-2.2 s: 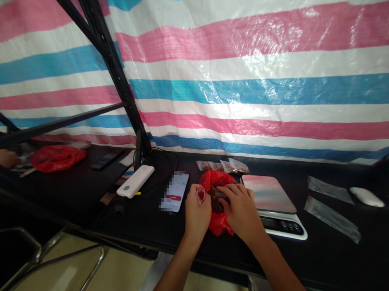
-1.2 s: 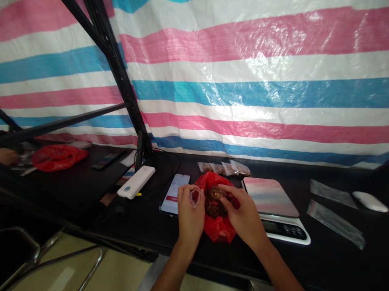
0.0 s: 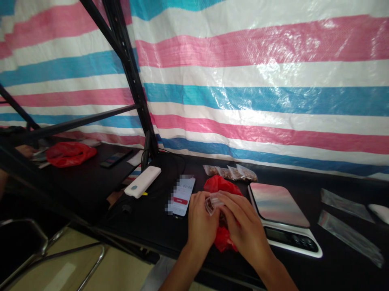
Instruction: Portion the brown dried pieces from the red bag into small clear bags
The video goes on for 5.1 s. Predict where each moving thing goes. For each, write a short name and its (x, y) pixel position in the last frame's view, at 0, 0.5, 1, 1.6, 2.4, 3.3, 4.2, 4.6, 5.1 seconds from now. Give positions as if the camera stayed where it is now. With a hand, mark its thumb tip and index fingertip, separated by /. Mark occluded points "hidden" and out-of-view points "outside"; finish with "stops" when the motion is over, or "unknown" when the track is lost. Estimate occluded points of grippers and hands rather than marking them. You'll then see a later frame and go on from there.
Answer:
small clear zip bag: (210, 206) (208, 233) (204, 217) (196, 215) (212, 212) (211, 211) (208, 206) (207, 204) (199, 202)
small clear plastic scoop cup: (216, 200) (228, 206) (224, 210) (231, 203) (220, 203) (219, 205) (221, 210) (222, 208) (220, 200)
left hand: (213, 203)/(214, 201) (211, 226)/(210, 230) (215, 216)/(209, 214) (211, 206)/(199, 207) (219, 210)/(216, 199) (216, 212)/(213, 198) (210, 208)/(202, 189) (210, 204)/(207, 195) (207, 202)/(205, 200)
right hand: (228, 209)/(216, 194) (238, 209)/(221, 199) (232, 213)/(217, 204) (233, 208)/(225, 197) (233, 213)/(213, 201) (229, 211)/(216, 198) (222, 213)/(216, 215) (227, 202)/(221, 200) (223, 201)/(217, 195)

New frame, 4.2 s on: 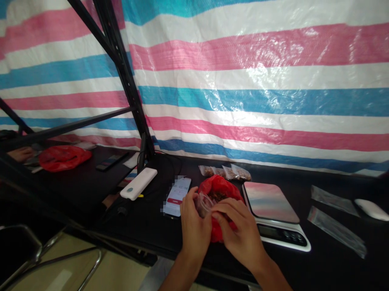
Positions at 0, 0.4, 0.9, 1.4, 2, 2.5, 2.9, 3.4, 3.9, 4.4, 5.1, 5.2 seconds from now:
small clear zip bag: (202, 205) (201, 204) (194, 202) (193, 201) (195, 200) (204, 205) (203, 204) (195, 202) (220, 235) (195, 211) (207, 210) (208, 210)
small clear plastic scoop cup: (214, 209) (216, 207) (215, 200) (216, 205) (220, 192) (211, 197) (214, 195) (218, 203) (224, 206) (222, 197) (214, 198) (217, 196)
left hand: (205, 208)/(197, 189) (205, 204)/(202, 195) (202, 202)/(200, 200) (203, 200)/(198, 196) (205, 195)/(201, 195) (208, 201)/(208, 198) (207, 201)/(207, 199) (199, 198)/(198, 196) (216, 233)/(214, 224) (201, 207)/(197, 205) (207, 209)/(208, 202) (207, 208)/(208, 201)
right hand: (216, 212)/(210, 214) (220, 201)/(214, 200) (218, 200)/(211, 194) (223, 204)/(211, 199) (226, 195)/(222, 186) (222, 205)/(206, 195) (221, 203)/(212, 190) (222, 205)/(214, 198) (231, 206)/(219, 200) (227, 199)/(221, 192) (226, 208)/(212, 197) (226, 204)/(215, 193)

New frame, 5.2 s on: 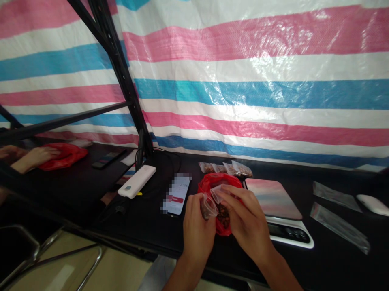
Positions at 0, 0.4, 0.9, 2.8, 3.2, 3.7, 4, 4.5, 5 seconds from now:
small clear zip bag: (208, 208) (202, 205) (230, 216) (267, 197) (275, 196) (266, 189) (254, 193) (248, 195) (271, 240)
small clear plastic scoop cup: (218, 194) (220, 205) hidden (219, 203) stops
left hand: (208, 206)/(208, 199) (203, 205)/(195, 191) (231, 220)/(228, 208) unknown
right hand: (228, 202)/(216, 191) (214, 216)/(211, 198) (241, 204)/(240, 210) (287, 194)/(279, 191) (289, 192)/(281, 187) (296, 186)/(287, 181) (283, 189)/(279, 186) (280, 190)/(273, 186) (247, 193)/(238, 188)

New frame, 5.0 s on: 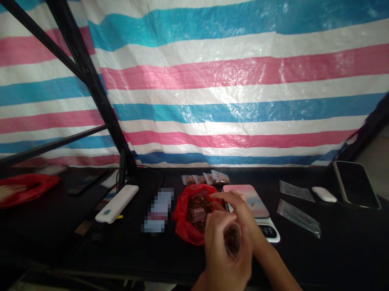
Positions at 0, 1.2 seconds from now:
small clear zip bag: (232, 239) (222, 240)
left hand: (239, 226)/(236, 217) (230, 232)/(226, 221)
right hand: (218, 200)/(212, 197) (225, 209)/(219, 203)

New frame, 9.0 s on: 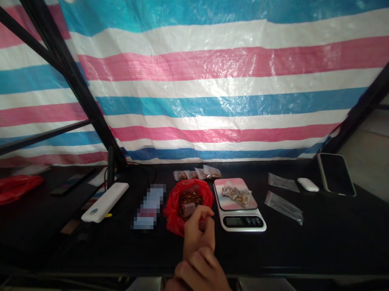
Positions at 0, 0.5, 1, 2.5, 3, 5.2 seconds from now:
left hand: (214, 212)/(212, 216) (202, 206)/(200, 209) (202, 217)/(205, 203) (203, 225)/(204, 205) (208, 226)/(214, 215) (278, 269)/(260, 280)

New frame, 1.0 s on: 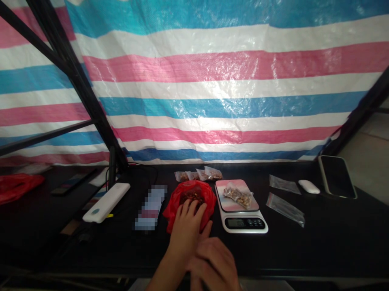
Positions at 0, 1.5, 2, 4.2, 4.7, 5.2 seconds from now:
left hand: (204, 218)/(207, 204) (204, 226)/(206, 206) (210, 227)/(215, 217) (280, 271)/(262, 282) unknown

